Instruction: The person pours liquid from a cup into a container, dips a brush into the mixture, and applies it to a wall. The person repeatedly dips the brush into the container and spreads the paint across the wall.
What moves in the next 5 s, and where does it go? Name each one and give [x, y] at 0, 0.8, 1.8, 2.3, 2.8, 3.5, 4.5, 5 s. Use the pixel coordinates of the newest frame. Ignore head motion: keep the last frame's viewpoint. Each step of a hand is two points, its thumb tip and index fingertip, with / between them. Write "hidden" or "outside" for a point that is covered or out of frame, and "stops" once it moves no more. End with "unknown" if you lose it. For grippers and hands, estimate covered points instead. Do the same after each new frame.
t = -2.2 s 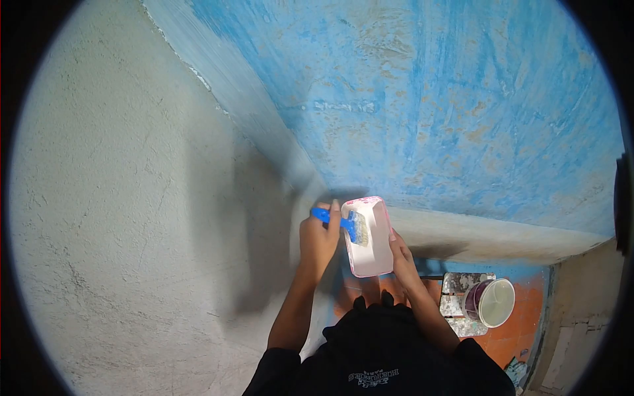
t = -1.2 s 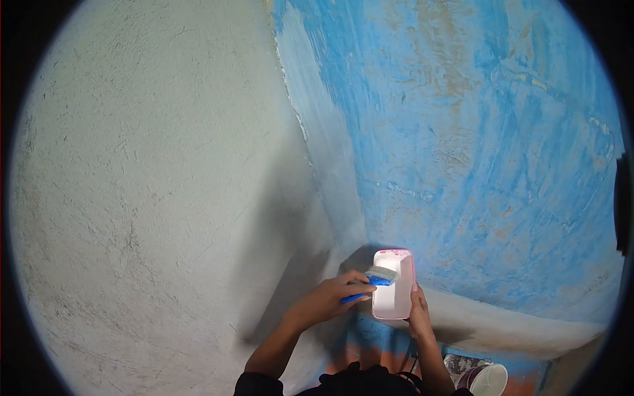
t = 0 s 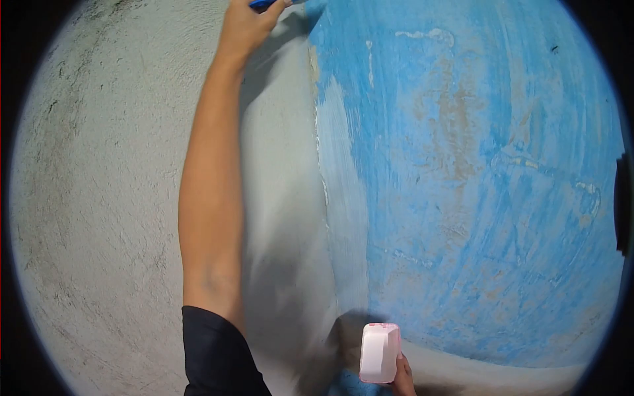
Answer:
blue-handled paintbrush: [271, 3] [305, 142] [317, 130] [318, 99] [331, 181] [344, 276] [327, 111] [349, 313]
pink rectangular paint container: [379, 352] [374, 356] [379, 357] [375, 355] [381, 357] [388, 360] stops
left hand: outside [297, 138]/[296, 131] [314, 145]/[315, 132] [314, 90]/[316, 83] unknown

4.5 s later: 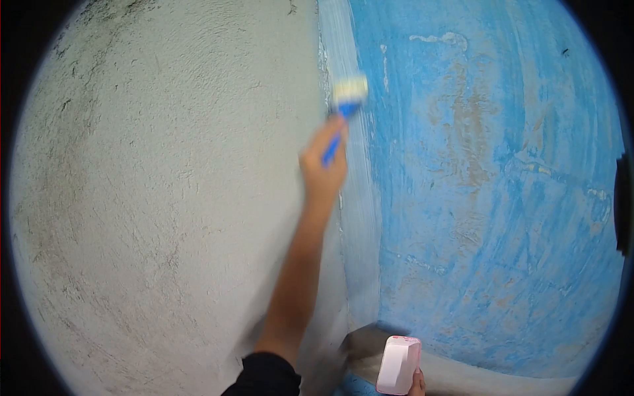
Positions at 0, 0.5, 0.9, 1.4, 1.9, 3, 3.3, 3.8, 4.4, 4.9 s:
blue-handled paintbrush: [343, 115] [360, 317] [322, 63] [346, 212] [350, 347] [369, 335] [365, 323] [388, 357] [396, 342] [396, 354]
left hand: [342, 136]/[340, 120] [354, 319]/[359, 315] [322, 66]/[319, 63] [345, 235]/[345, 225] [350, 352]/[353, 347] [364, 347]/[369, 340] [356, 325]/[358, 323] [395, 351]/[390, 354] [400, 345]/[398, 342] [396, 355]/[396, 353]

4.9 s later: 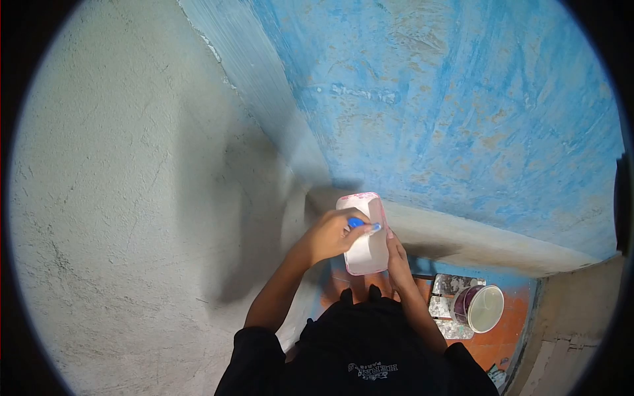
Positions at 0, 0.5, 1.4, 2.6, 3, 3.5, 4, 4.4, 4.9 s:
blue-handled paintbrush: [364, 226] [349, 219] [349, 233] [334, 218] [324, 168] [314, 128] [334, 219] [305, 160] [306, 158]
pink rectangular paint container: [364, 234] [360, 235] [374, 230] [404, 239] [399, 242] [403, 241] [406, 243] [396, 248] [395, 249]
left hand: [364, 227]/[363, 225] [337, 210]/[340, 212] [321, 235]/[329, 235] [325, 226]/[329, 221] [318, 166]/[328, 167] [299, 162]/[311, 158] [328, 225]/[334, 224] [290, 166]/[302, 167] [295, 181]/[305, 177]
right hand: [390, 233]/[379, 227] [387, 237]/[376, 231] [400, 233]/[388, 226] [428, 241]/[413, 236] [424, 243]/[409, 237] [427, 243]/[412, 238] [431, 244]/[418, 238] [421, 247]/[407, 242] [420, 250]/[405, 244]

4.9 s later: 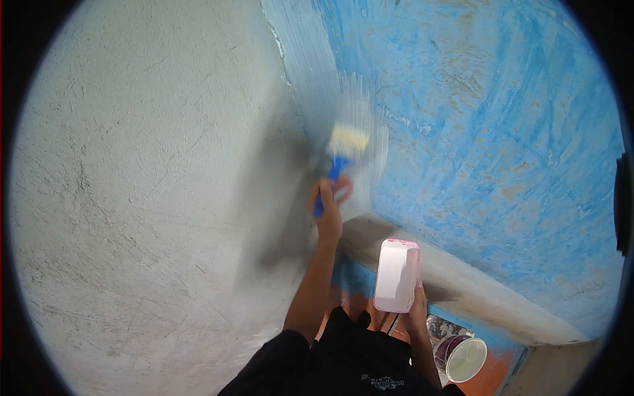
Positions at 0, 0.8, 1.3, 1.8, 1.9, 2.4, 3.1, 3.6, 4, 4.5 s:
blue-handled paintbrush: [338, 166] outside [357, 191] [360, 140] [357, 57] [371, 182] [383, 163] [366, 250] [369, 194] [367, 243]
pink rectangular paint container: [397, 276] [397, 277] [402, 275] [401, 277] [400, 277] [408, 281] [409, 283] [412, 286] stops
left hand: [322, 185]/[332, 184] outside [342, 204]/[350, 207] [353, 130]/[363, 139] [345, 45]/[361, 55] [357, 201]/[366, 201] [374, 171]/[385, 174] [362, 251]/[366, 249] [361, 200]/[370, 202] [364, 247]/[368, 246]
right hand: [420, 283]/[408, 274] [421, 284]/[409, 275] [424, 282]/[412, 273] [424, 284]/[412, 276] [423, 285]/[412, 276] [431, 290]/[420, 280] [431, 293]/[421, 283] [435, 296]/[425, 285] [441, 296]/[431, 285] [438, 292]/[429, 281]

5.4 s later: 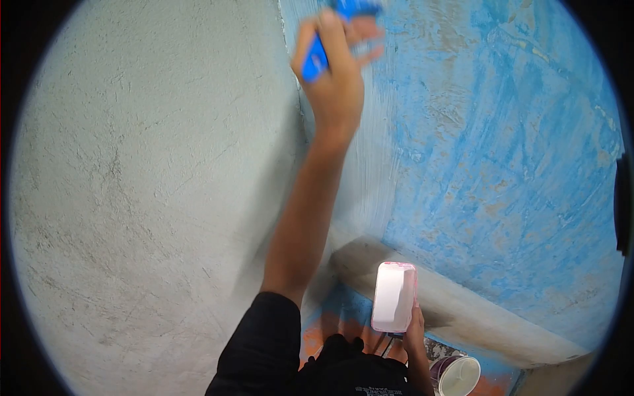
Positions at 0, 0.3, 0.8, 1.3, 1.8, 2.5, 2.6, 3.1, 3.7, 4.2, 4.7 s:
blue-handled paintbrush: [341, 20] [350, 228] [339, 133] [336, 164] [336, 196] [310, 92] [326, 171] [344, 205] outside [355, 259] [357, 62]
pink rectangular paint container: [394, 297] [396, 300] [394, 297] [389, 296] [384, 291] [367, 291] [371, 290] [387, 289] [406, 288] [415, 288] [408, 292]
left hand: [336, 24]/[353, 28] [344, 238]/[351, 238] [335, 125]/[344, 131] [324, 180]/[334, 179] [334, 188]/[340, 193] [297, 107]/[313, 108] [314, 183]/[327, 184] [342, 196]/[348, 203] outside [353, 257]/[358, 258] [353, 60]/[368, 70]
right hand: [417, 303]/[406, 295] [419, 306]/[409, 299] [418, 302]/[406, 296] [413, 302]/[403, 294] [408, 299]/[398, 292] [389, 299]/[381, 291] [392, 298]/[385, 290] [411, 295]/[400, 288] [429, 295]/[418, 287] [438, 294]/[425, 286] [431, 299]/[420, 292]

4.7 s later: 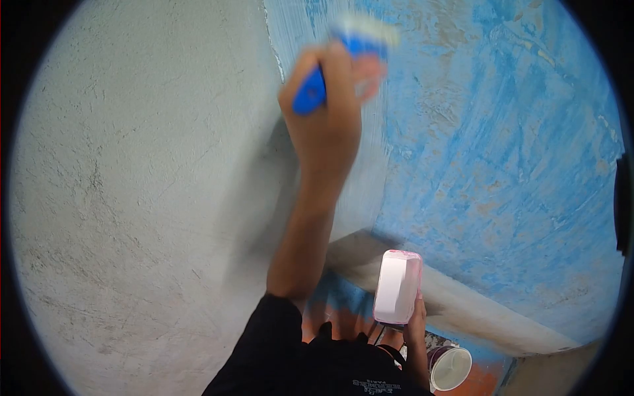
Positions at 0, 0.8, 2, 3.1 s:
blue-handled paintbrush: [344, 59] [353, 253] [380, 263] [410, 302]
pink rectangular paint container: [398, 287] [399, 283] [395, 284] [432, 296]
left hand: [340, 57]/[357, 68] [338, 249]/[347, 253] [375, 247]/[377, 260] [395, 316]/[405, 305]
right hand: [421, 294]/[410, 286] [419, 292]/[411, 283] [418, 293]/[409, 284] [450, 308]/[442, 300]

